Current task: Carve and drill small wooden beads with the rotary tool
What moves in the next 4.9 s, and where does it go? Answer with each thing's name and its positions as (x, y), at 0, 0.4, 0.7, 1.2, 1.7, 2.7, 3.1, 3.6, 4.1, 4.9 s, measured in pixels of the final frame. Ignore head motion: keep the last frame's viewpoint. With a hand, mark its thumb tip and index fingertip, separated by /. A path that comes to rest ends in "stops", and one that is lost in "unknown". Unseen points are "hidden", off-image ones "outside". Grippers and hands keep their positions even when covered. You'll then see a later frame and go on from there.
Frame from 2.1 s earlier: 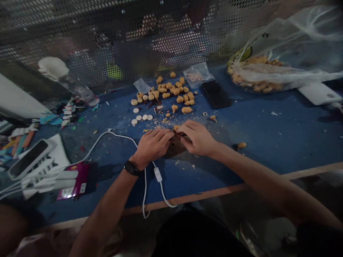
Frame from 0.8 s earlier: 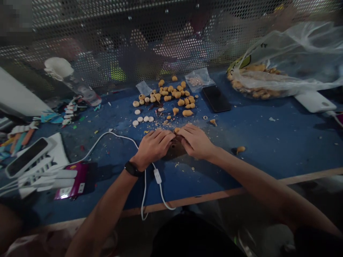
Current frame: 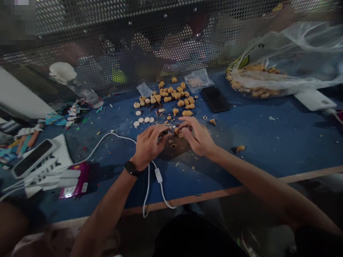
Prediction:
black corded rotary tool: (185, 133) (178, 140) (191, 130) (192, 131) (187, 132) (199, 121) (199, 120) (198, 121) (196, 125) (195, 135)
left hand: (169, 134)/(167, 130) (175, 132)/(167, 129) (173, 137)/(174, 133) (174, 144)/(174, 142) (176, 143)/(177, 139) (166, 161)/(167, 161) (166, 162)/(167, 161) (174, 144)/(174, 137) (182, 134)/(182, 130) (176, 130)/(170, 125)
right hand: (182, 131)/(178, 125) (169, 149)/(176, 131) (184, 125)/(186, 122) (184, 123)/(186, 124) (175, 142)/(183, 137) (183, 127)/(193, 124) (184, 125)/(194, 123) (183, 128)/(194, 124) (180, 129)/(190, 129) (183, 127)/(183, 128)

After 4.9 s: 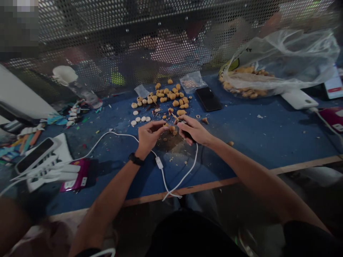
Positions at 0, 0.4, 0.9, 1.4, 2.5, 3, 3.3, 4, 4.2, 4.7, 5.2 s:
right hand: (175, 124)/(176, 126) (173, 130)/(175, 133) stops

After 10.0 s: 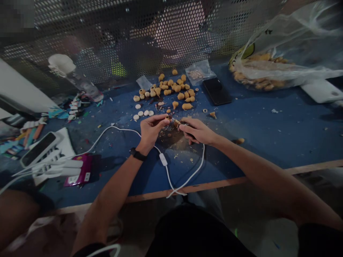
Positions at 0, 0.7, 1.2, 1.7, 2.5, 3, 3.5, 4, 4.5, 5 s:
black corded rotary tool: (188, 129) (189, 129) (189, 130) (189, 130) (194, 123) (196, 131) stops
small hollow wooden bead: (168, 119) (169, 117) (167, 118) (167, 119) (169, 122) (172, 125) (174, 126) stops
left hand: (170, 120)/(167, 116) (168, 119)/(168, 114) (168, 119)/(166, 114) (167, 119)/(167, 117) (174, 124)/(171, 117) (178, 129)/(173, 123) (179, 132)/(175, 125) stops
right hand: (178, 127)/(181, 132) (178, 124)/(181, 130) (178, 125)/(182, 130) (178, 126)/(183, 130) (185, 122)/(185, 123) (188, 134)/(188, 128) stops

